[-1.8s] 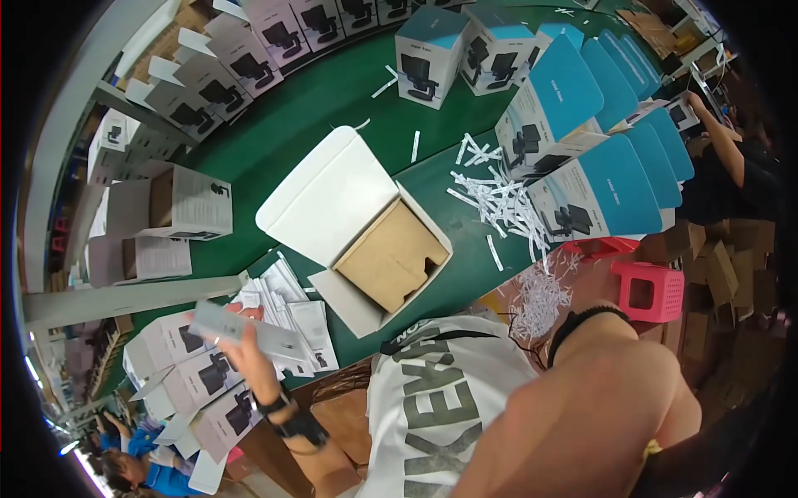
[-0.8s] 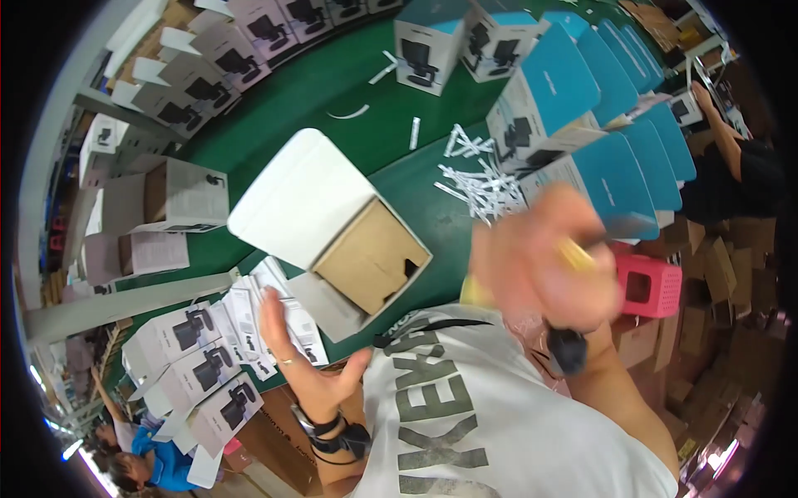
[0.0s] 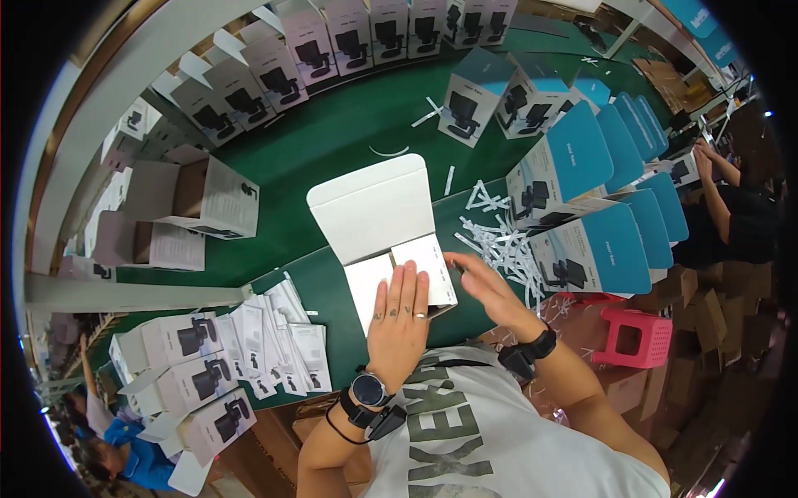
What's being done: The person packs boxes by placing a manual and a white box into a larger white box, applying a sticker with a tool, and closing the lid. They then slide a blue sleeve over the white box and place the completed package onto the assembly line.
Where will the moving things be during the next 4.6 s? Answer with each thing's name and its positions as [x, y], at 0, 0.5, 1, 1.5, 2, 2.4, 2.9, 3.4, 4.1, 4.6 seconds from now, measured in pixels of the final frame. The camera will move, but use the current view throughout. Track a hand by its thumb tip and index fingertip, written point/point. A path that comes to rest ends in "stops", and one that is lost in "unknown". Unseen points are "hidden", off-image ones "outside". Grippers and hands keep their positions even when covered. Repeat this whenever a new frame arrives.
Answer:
white product box with blue lid: [397, 274] [399, 274] [394, 274] [393, 274] [391, 275] [398, 295] [383, 289] [386, 286] [378, 290] [367, 282]
yellow-handled blade tool: [488, 255] [461, 248] [454, 271] [456, 273] [496, 243] [474, 302] [444, 319] [439, 331] [428, 325] [428, 316]
left hand: [425, 315]/[420, 274] [423, 313]/[420, 274] [422, 316]/[418, 275] [420, 321]/[416, 277] [418, 324]/[414, 284] [428, 348]/[418, 304] [376, 338]/[357, 315] [411, 333]/[394, 288] [378, 334]/[338, 287] [365, 332]/[347, 273]
right hand: [449, 289]/[450, 260] [444, 249]/[450, 243] [439, 271]/[445, 265] [442, 274]/[447, 266] [476, 247]/[482, 217] [445, 315]/[436, 286] [427, 319]/[425, 299] [428, 323]/[420, 306] [407, 326]/[406, 307] [416, 312]/[408, 301]

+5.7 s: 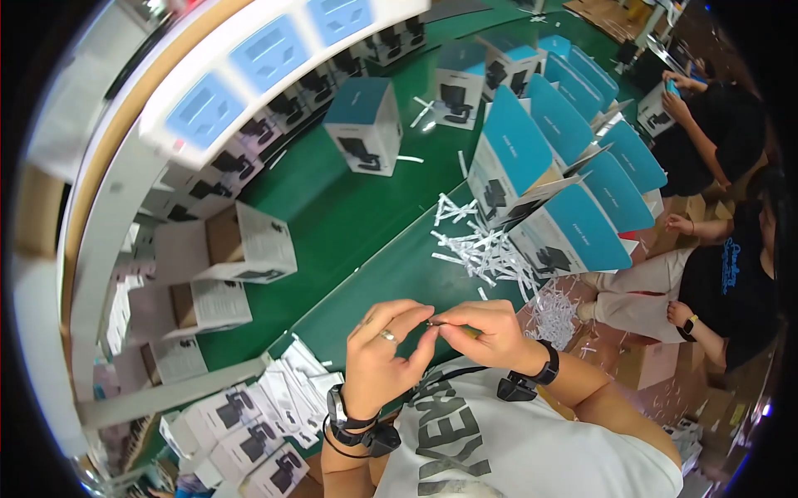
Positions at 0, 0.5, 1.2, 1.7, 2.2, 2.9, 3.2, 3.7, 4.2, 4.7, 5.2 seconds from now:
white product box with blue lid: [247, 243] [247, 243] [247, 243] [247, 243] [258, 244] [373, 323] [361, 315] [363, 320] [384, 322] [367, 316] [367, 316]
yellow-handled blade tool: [459, 327] [430, 373] [426, 358] [418, 346] [445, 320] [447, 317] hidden hidden hidden [463, 335] [481, 349]
white folded paper manual: hidden hidden hidden hidden hidden hidden hidden hidden hidden [277, 407] [260, 436]
left hand: [423, 327]/[423, 310] [378, 354]/[375, 348] [406, 352]/[406, 347] [383, 325]/[392, 328] [229, 256]/[225, 231] [358, 393]/[316, 369] [356, 355]/[337, 344] [352, 345]/[334, 334] [363, 349]/[342, 339] [300, 400]/[268, 392] [263, 453]/[203, 433]
right hand: [443, 329]/[437, 320] [425, 371]/[422, 363] [417, 356]/[417, 349] [410, 328]/[405, 326] [428, 320]/[428, 315] [421, 340]/[423, 301] [398, 321]/[402, 288] [394, 311]/[404, 283] [404, 311]/[412, 285] [442, 325]/[438, 306] [466, 335]/[459, 332]

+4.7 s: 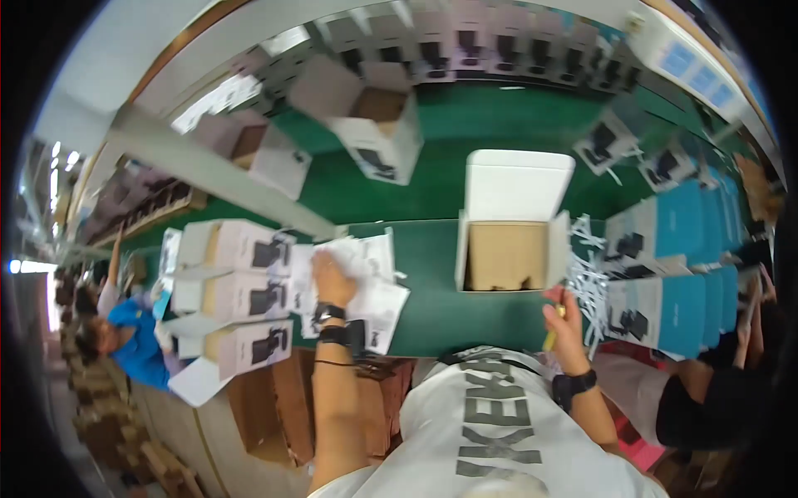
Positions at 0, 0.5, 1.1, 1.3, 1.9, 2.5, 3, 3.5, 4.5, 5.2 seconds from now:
white product box with blue lid: [509, 253] [509, 253] [509, 256] [506, 249] [507, 255] [502, 246] [514, 259] [492, 254] [511, 266] [516, 277]
yellow-handled blade tool: [552, 326] [542, 350] [571, 268] [557, 265] [568, 247] [561, 259] [557, 269] [567, 265] [585, 257] [571, 313]
white folded paper manual: [330, 268] [373, 276] hidden hidden hidden hidden hidden hidden hidden hidden
left hand: [357, 277]/[335, 250] [365, 295]/[308, 230] [520, 308]/[507, 234] [526, 303]/[528, 246] [524, 300]/[527, 248] [509, 290]/[519, 245] [525, 313]/[529, 276] [505, 311]/[506, 292] [520, 313]/[528, 275] [496, 298]/[485, 273]
right hand: [547, 306]/[551, 291] [541, 330]/[537, 324] [553, 261]/[557, 249] [544, 258]/[552, 242] [557, 241]/[560, 240] [553, 258]/[554, 250] [546, 267]/[548, 258] [483, 244]/[485, 241] [573, 244]/[579, 225] [540, 320]/[553, 283]

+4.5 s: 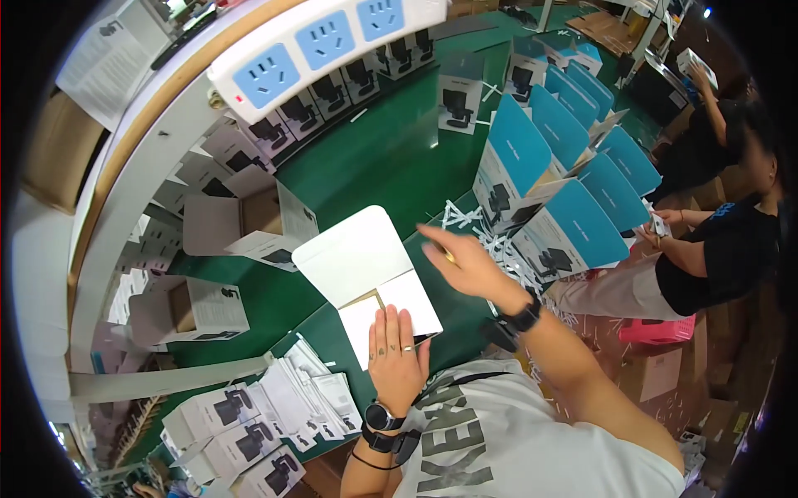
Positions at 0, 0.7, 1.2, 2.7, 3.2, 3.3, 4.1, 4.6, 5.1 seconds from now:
white product box with blue lid: [387, 311] [389, 324] [385, 313] [403, 297] [400, 159] [398, 154] [414, 143] stops
white product box with blue lid: [274, 222] [274, 222] [274, 222] [274, 222] [274, 222] [274, 222] [274, 222] [274, 222] [337, 271]
yellow-handled blade tool: [446, 254] [455, 322] [451, 329] [432, 318] [534, 314] [540, 324] [491, 329] [411, 261] [331, 330]
white folded paper manual: hidden hidden hidden hidden hidden hidden hidden [275, 410] [260, 421]
left hand: [424, 342]/[402, 312] [379, 355]/[359, 341] [380, 360]/[361, 341] [392, 343]/[360, 290] [397, 167]/[369, 143] [399, 153]/[372, 131] [289, 413]/[269, 415] [278, 408]/[271, 409] [273, 429]/[191, 410]
right hand: [425, 253]/[421, 230] [431, 347]/[418, 310] [433, 329]/[424, 311] [419, 330]/[412, 316] [519, 311]/[512, 311] [527, 320]/[520, 320] [478, 335]/[477, 337] [392, 269]/[395, 260] [338, 329]/[339, 318]

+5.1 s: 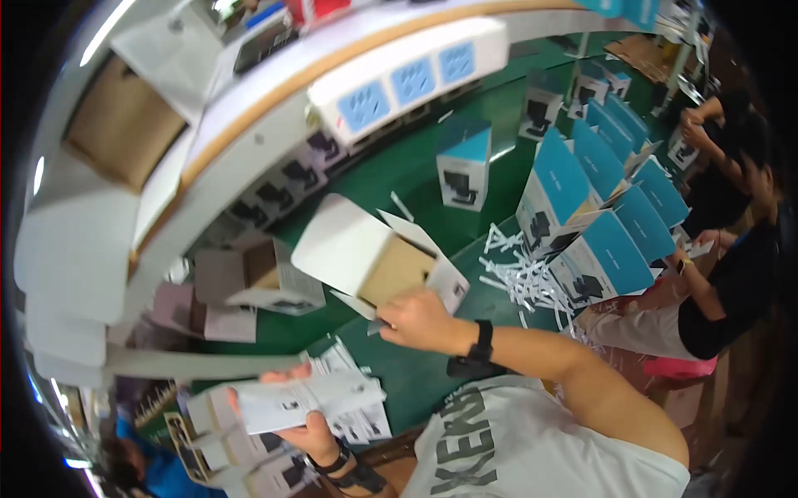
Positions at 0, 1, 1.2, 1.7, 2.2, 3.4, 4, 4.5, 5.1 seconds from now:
white product box with blue lid: [401, 274] [449, 343] [444, 349] [450, 337] [444, 343] [438, 331] [435, 331] [448, 335] [438, 352]
yellow-handled blade tool: [380, 326] [547, 341] [509, 329] [494, 329] [493, 306] [474, 318] [435, 342] [492, 295] [429, 351]
left hand: [318, 408]/[236, 382] [425, 387]/[383, 341] [412, 385]/[382, 365] [468, 374]/[436, 333] [480, 369]/[460, 332] [463, 380]/[459, 360] [455, 382]/[456, 365] [466, 373]/[460, 338] [455, 383]/[445, 365]
right hand: [387, 327]/[389, 317] [530, 348]/[527, 338] [490, 334]/[488, 319] [467, 341]/[478, 312] [484, 311]/[486, 303] [413, 342]/[413, 337] [417, 363]/[412, 350] [477, 274]/[464, 258] [415, 375]/[409, 370]

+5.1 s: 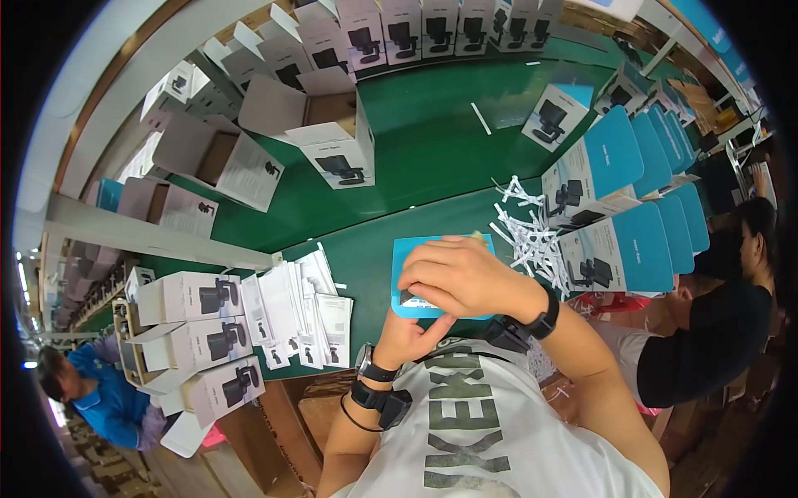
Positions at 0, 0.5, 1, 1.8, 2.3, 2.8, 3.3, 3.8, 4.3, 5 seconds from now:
white product box with blue lid: [441, 276] [436, 275] [440, 273] [447, 268] [447, 269] [478, 221] [505, 121] stops
white product box with blue lid: [334, 137] [334, 137] [334, 137] [334, 137] [334, 137] [334, 137] [334, 137] [444, 207] [414, 266] [425, 255]
yellow-handled blade tool: [443, 268] [438, 300] [543, 294] [498, 315] [509, 316] [517, 317] [523, 318] [515, 211] [512, 262] [504, 321]
left hand: [452, 318]/[447, 292] [454, 323]/[450, 300] [442, 311]/[414, 270] [454, 318]/[448, 266] [458, 311]/[455, 251] [492, 242]/[483, 185] [478, 129]/[469, 99] [384, 252]/[404, 231] [277, 315]/[261, 313] [399, 302]/[356, 244]
right hand: [417, 293]/[412, 284] [430, 308]/[418, 296] [520, 297]/[524, 254] [484, 314]/[484, 293] [485, 305]/[485, 295] [544, 266]/[540, 261] [521, 298]/[513, 298] [498, 215]/[500, 195] [487, 263]/[490, 240] [496, 307]/[489, 303]

